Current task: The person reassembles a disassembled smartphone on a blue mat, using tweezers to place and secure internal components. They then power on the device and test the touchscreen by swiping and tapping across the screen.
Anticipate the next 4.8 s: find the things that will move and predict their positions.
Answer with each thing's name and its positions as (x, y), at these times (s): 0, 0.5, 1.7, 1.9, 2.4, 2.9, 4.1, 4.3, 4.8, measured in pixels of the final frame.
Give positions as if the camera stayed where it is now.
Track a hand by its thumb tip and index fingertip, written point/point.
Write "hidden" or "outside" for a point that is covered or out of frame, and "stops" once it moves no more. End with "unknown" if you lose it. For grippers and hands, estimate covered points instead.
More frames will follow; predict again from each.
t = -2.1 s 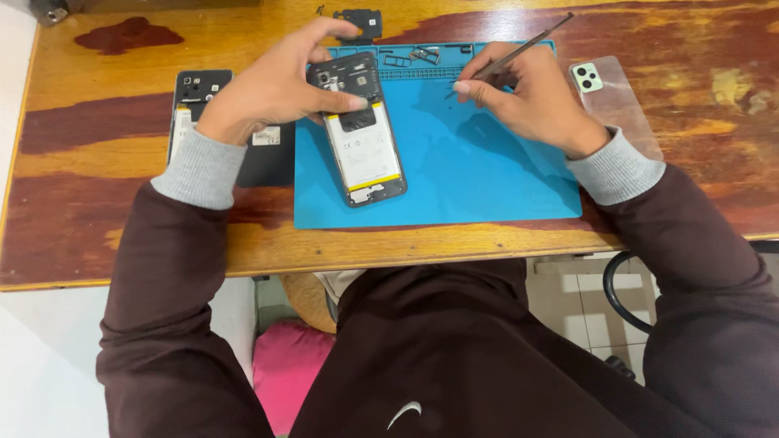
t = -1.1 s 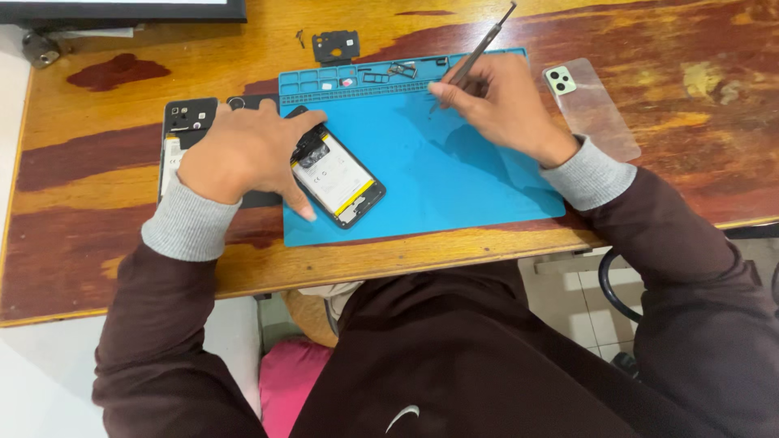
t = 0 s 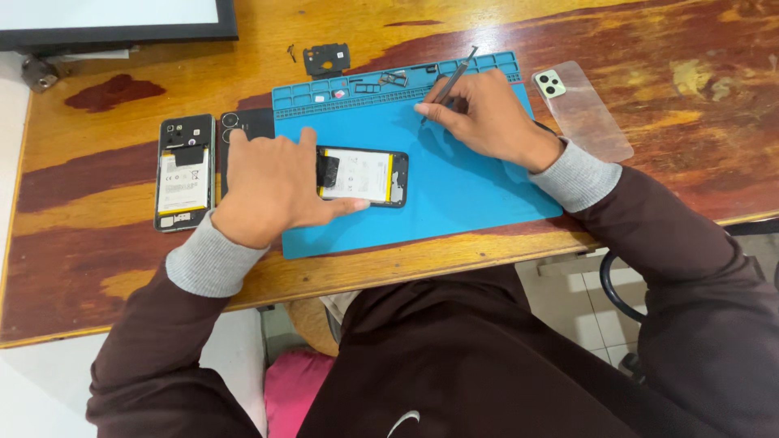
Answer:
black smartphone with exposed battery: (343, 174) (354, 179) (347, 168) (349, 170) (354, 176) (352, 183) (357, 189) (356, 189) (360, 183)
thin metal pry tool: (448, 85) (452, 82) (445, 102) (433, 107) (449, 80) (445, 89) (447, 89) (444, 93) (433, 109)
left hand: (364, 212)/(295, 155) (383, 224)/(344, 136) (373, 204)/(363, 137) (376, 204)/(365, 140) (382, 210)/(365, 145) (374, 215)/(362, 154) (392, 229)/(395, 156) (392, 223)/(396, 162) (400, 216)/(396, 151)
right hand: (421, 110)/(431, 107) (416, 118)/(417, 123) (415, 118)/(406, 124) (408, 129)/(401, 134) (420, 112)/(429, 120) (419, 121)/(425, 127) (421, 114)/(424, 122) (416, 123)/(418, 131) (413, 131)/(412, 139)

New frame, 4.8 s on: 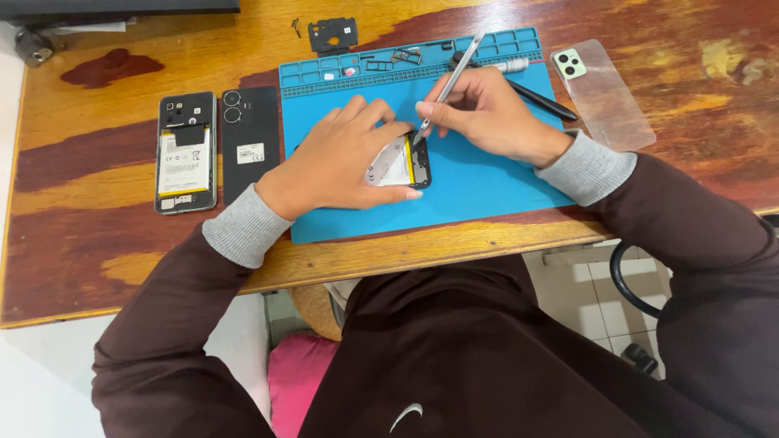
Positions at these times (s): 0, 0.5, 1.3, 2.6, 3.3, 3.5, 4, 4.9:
thin metal pry tool: (448, 86) (459, 81) (456, 81) (476, 60) (475, 85) (478, 88) (472, 102) (468, 119)
left hand: (411, 200)/(408, 131) (405, 202)/(406, 133) (411, 183)/(406, 132) (414, 139)/(400, 135) (383, 98)/(380, 113) (384, 95)/(380, 116) (385, 91)/(392, 107) (386, 93)/(394, 112)
right hand: (426, 110)/(424, 119) (423, 113)/(420, 115) (422, 116)/(420, 118) (437, 86)/(434, 89) (427, 109)/(427, 93) (427, 109)/(431, 96) (431, 109)/(426, 98) (425, 122)/(419, 106)

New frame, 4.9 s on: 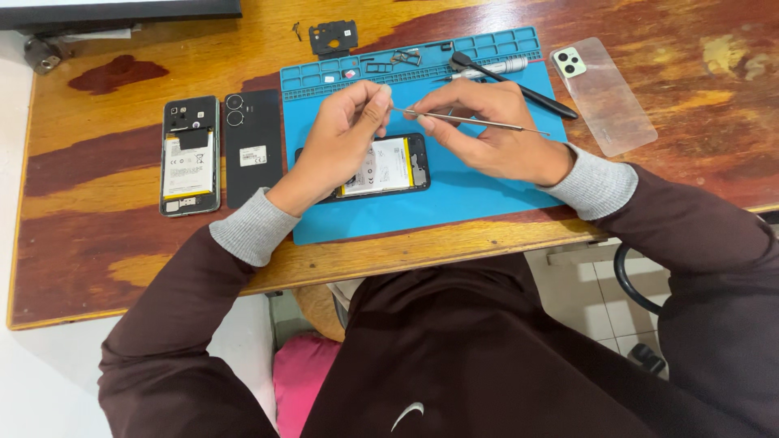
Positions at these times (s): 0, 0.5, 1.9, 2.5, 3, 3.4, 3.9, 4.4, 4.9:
thin metal pry tool: (469, 120) (468, 120) (439, 112) (440, 111) (432, 120) (430, 102) (437, 105) (426, 116) (429, 121)
left hand: (387, 95)/(395, 113) (387, 97)/(395, 114) (413, 181)/(412, 152) (413, 178)/(415, 152) (415, 157)/(415, 143) (416, 151)/(418, 141) (418, 146)/(411, 136) stops
right hand: (426, 123)/(419, 108) (426, 123)/(417, 107) (421, 142)/(419, 138) (423, 145)/(420, 139) (415, 156)/(421, 144) (420, 133)/(412, 113) (420, 130)/(439, 130) (422, 140)/(419, 130) (418, 140)/(425, 140)

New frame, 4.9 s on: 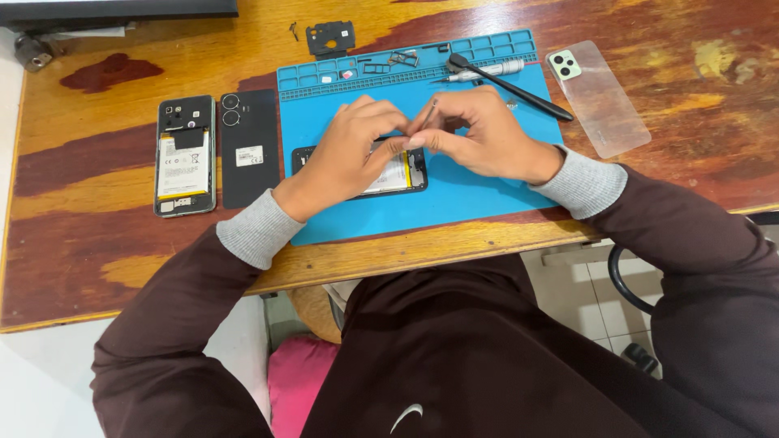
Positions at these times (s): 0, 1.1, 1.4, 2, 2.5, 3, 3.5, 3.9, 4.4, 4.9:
thin metal pry tool: (425, 120) (425, 125) (418, 116) (424, 102) (426, 101) (418, 116) (425, 107) (427, 116) (428, 111) (427, 126)
right hand: (413, 140)/(421, 140) (415, 145)/(415, 147) (413, 144)/(406, 132) (413, 127)/(431, 129) (415, 127)/(419, 121) (413, 137)/(413, 133) (413, 131)/(423, 133) (413, 140)/(425, 139) (414, 138)/(422, 132) (414, 148)/(417, 140)

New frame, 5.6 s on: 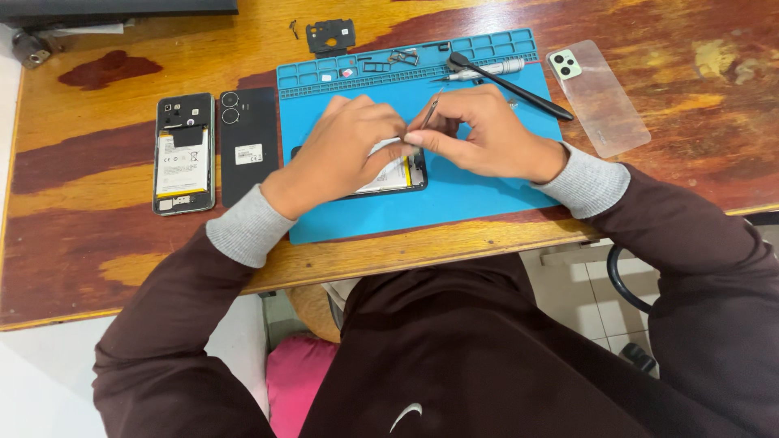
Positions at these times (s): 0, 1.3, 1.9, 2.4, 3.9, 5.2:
black smartphone with exposed battery: (363, 168) (377, 135) (378, 89) (356, 123) (319, 109) (335, 105)
thin metal pry tool: (425, 119) (415, 104) (439, 176) (411, 175) (436, 122) (435, 123)
left hand: (411, 153)/(404, 138) (399, 153)/(388, 129) (295, 48)/(324, 25) (268, 64)/(339, 23) (222, 33)/(328, 43) (359, 107)/(363, 74)
right hand: (415, 139)/(435, 142) (431, 152)/(420, 116) (424, 133)/(425, 113) (403, 206)/(389, 146) (437, 132)/(442, 116) (408, 211)/(394, 179)

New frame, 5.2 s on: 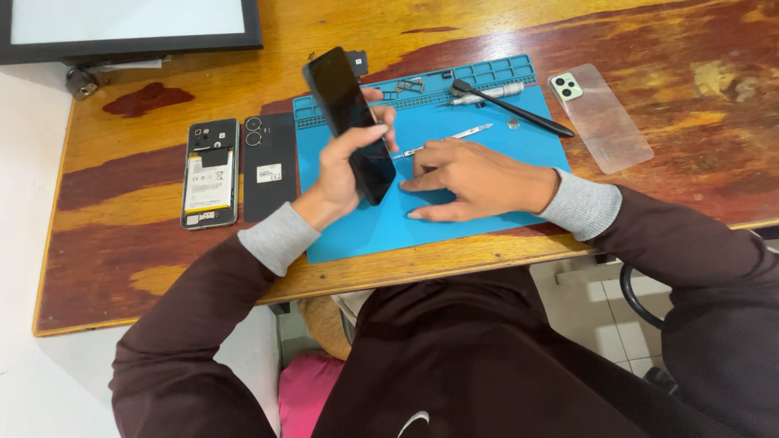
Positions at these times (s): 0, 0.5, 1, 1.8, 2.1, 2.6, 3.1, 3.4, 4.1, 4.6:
black smartphone with exposed battery: (351, 125) (313, 103) (310, 109) (312, 116) (313, 118) (316, 117) (321, 120) (324, 124) (327, 123) (333, 128)
left hand: (372, 127)/(377, 97) (308, 94)/(338, 76) (241, 85)/(334, 80) (239, 95)/(337, 82) (243, 96)/(339, 80) (240, 93)/(336, 96) (249, 100)/(345, 91) (252, 102)/(349, 93) (254, 101)/(351, 93) (262, 104)/(357, 99)
right hand: (419, 223)/(406, 193) (419, 195)/(395, 145) (417, 202)/(393, 152) (415, 205)/(389, 154) (413, 210)/(387, 161) (415, 216)/(386, 167) (416, 221)/(389, 172) (418, 227)/(391, 176) (423, 241)/(382, 185) (419, 242)/(383, 186)

